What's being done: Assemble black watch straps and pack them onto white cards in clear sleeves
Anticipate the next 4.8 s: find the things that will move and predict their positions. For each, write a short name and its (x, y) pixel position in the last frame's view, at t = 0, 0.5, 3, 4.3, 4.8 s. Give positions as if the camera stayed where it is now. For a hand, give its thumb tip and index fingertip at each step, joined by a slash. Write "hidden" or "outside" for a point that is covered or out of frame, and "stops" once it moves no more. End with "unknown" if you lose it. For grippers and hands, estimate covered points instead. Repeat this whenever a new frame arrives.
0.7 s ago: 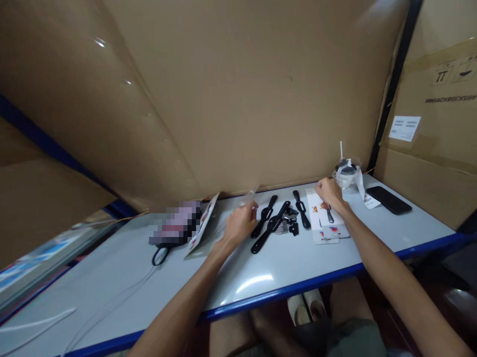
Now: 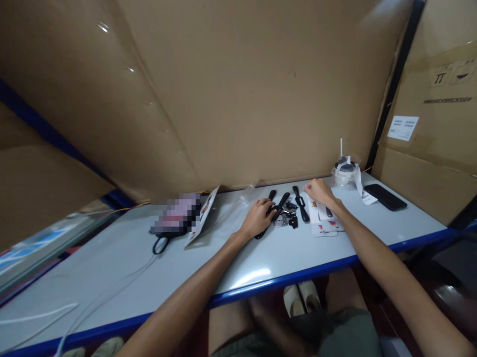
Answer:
white printed card: (203, 215) (203, 215) (223, 205) (275, 184) (261, 188)
clear plastic sleeve: (206, 217) (206, 217) (225, 206) (275, 185) (261, 189)
left hand: (274, 209)/(277, 205) (267, 201)/(271, 203) (234, 203)/(224, 198) (263, 175)/(283, 181) (245, 179)/(270, 175)
right hand: (306, 188)/(308, 192) (327, 174)/(327, 178) (311, 189)/(311, 192) (281, 198)/(275, 190) (272, 207)/(270, 187)

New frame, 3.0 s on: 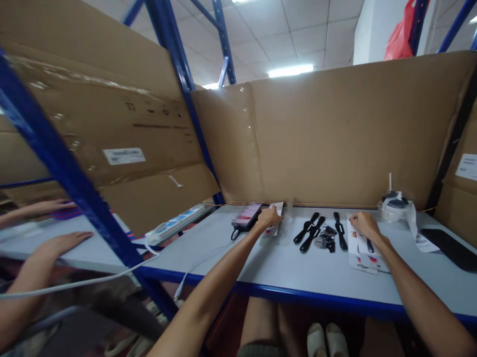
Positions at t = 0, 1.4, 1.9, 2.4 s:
white printed card: (275, 217) (319, 207) (306, 209) (306, 209)
clear plastic sleeve: (277, 218) (319, 208) (306, 210) (306, 209)
left hand: (283, 218)/(276, 212) (310, 199)/(325, 207) (295, 199)/(314, 199) unknown
right hand: (352, 219)/(351, 223) (323, 221)/(318, 213) (313, 227)/(314, 209) (315, 227)/(316, 209)

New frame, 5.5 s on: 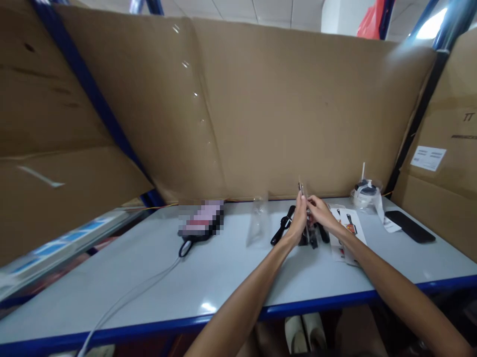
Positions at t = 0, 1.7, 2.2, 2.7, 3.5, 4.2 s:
black strap: hidden hidden hidden hidden (313, 209) (303, 203)
white printed card: (302, 198) (351, 233) stops
clear plastic sleeve: (304, 200) hidden (254, 217) (251, 225) stops

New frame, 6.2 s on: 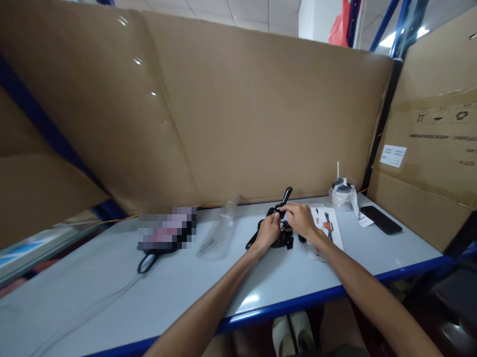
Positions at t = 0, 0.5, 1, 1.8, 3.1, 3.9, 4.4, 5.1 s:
black strap: (279, 209) (280, 211) (280, 210) hidden (274, 205) (287, 211) (294, 218) (268, 219)
small dark metal plate: hidden hidden hidden (285, 217) (289, 206) (282, 210) (303, 194) (291, 215)
right hand: (288, 212)/(277, 211) (289, 211)/(276, 209) (290, 211)/(278, 213) (288, 215)/(285, 216) (290, 199)/(293, 204) (282, 208)/(289, 207) (304, 191)/(307, 193) (289, 216)/(290, 214)

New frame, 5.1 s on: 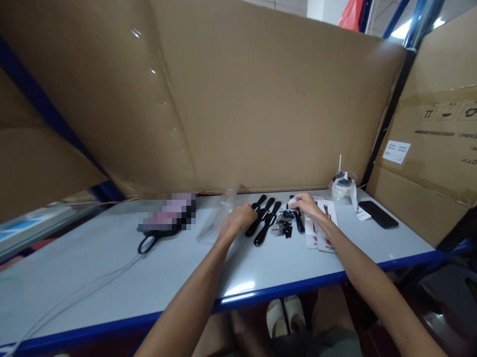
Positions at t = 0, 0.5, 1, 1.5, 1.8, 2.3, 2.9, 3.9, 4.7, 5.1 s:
black strap: (260, 216) (260, 216) (260, 216) (260, 216) (264, 212) (269, 207) (264, 206) (246, 210) stops
black strap: (268, 222) (268, 222) (268, 222) (268, 222) (268, 222) (268, 222) (268, 213) (251, 213) stops
black strap: (264, 206) (253, 207) hidden hidden hidden hidden hidden (238, 214) stops
small dark metal plate: (291, 204) (288, 222) stops
right hand: (288, 206)/(290, 204) (287, 210)/(284, 212) (290, 203)/(287, 206) (293, 201)/(290, 204) (295, 201)/(292, 203) (302, 198)/(300, 200) (300, 200)/(297, 203) (299, 205)/(294, 204) (301, 204)/(296, 205) (294, 210)/(295, 207)

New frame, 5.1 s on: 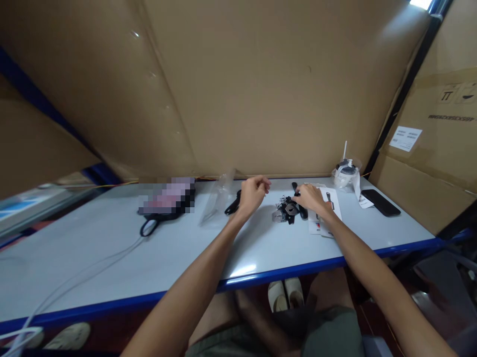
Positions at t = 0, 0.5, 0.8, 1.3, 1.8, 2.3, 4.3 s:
black strap: (300, 200) (302, 198) (302, 198) (301, 186) (290, 185) (284, 185) hidden
left hand: (263, 187)/(270, 186) (262, 187)/(270, 186) (264, 188)/(272, 188) (277, 187)/(281, 188) (292, 196)/(288, 186) (282, 194)/(281, 192) unknown
right hand: (296, 197)/(297, 194) (298, 194)/(300, 195) (300, 195)/(300, 195) (299, 182)/(300, 187) (289, 179)/(293, 185) (282, 182)/(289, 186) (294, 183)/(294, 186)

